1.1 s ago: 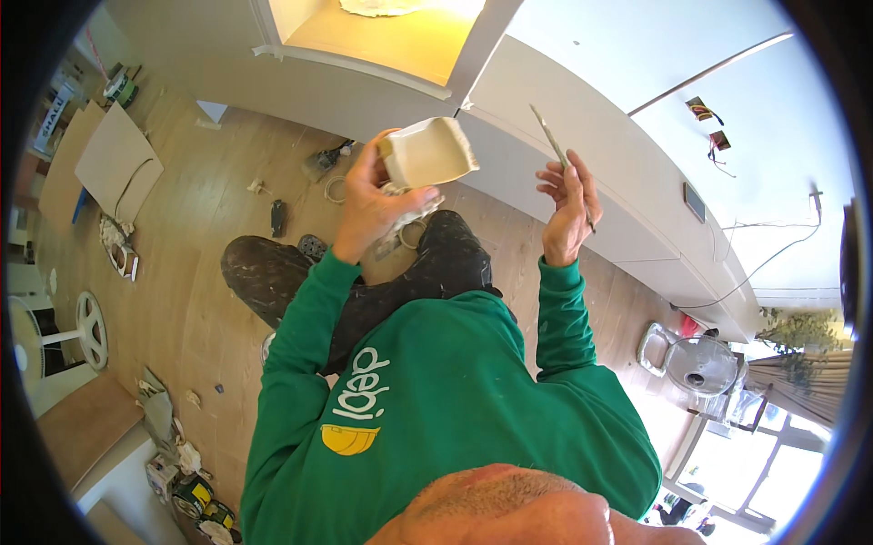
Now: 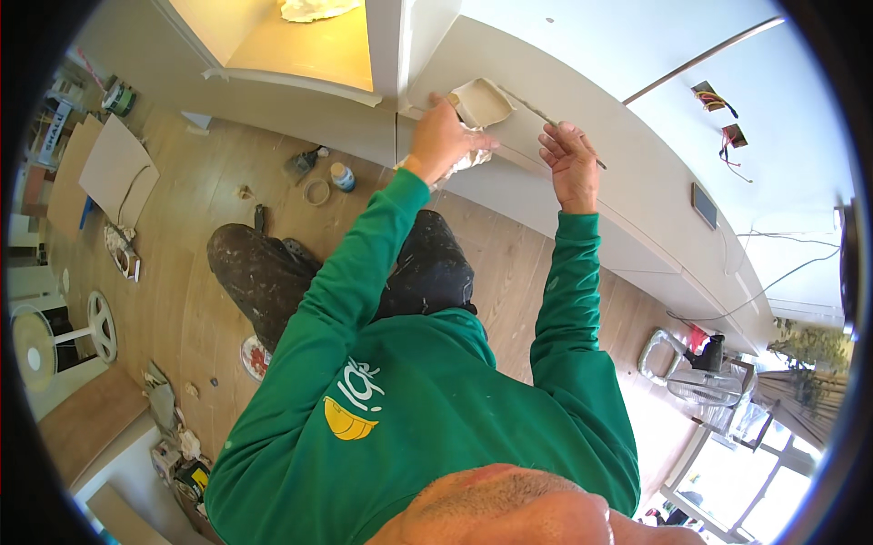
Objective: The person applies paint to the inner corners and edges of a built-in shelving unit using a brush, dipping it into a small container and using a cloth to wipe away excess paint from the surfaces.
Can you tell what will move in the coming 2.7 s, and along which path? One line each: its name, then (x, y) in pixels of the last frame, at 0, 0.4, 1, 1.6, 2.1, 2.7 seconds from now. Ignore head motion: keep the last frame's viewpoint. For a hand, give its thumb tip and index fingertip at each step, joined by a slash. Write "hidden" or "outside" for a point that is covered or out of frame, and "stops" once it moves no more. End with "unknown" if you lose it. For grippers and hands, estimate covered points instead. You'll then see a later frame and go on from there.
thin paintbrush: (552, 125) (530, 120) (535, 132) (522, 127) stops
crumpled wad of masking tape: (464, 161) (410, 210) (338, 188) (357, 162) (218, 259) (276, 300)
strip of masking tape: (300, 83) (300, 83) (300, 83) (286, 80) (214, 138) hidden
left hand: (495, 143)/(441, 94) (439, 190)/(394, 146) (342, 140)/(348, 143) (349, 110)/(357, 112) (205, 208)/(215, 210) (274, 285)/(276, 274)
right hand: (567, 128)/(559, 122) (561, 135)/(558, 124) (567, 148)/(569, 137) (552, 148)/(557, 133) (554, 142)/(561, 128) (308, 261)/(293, 225)

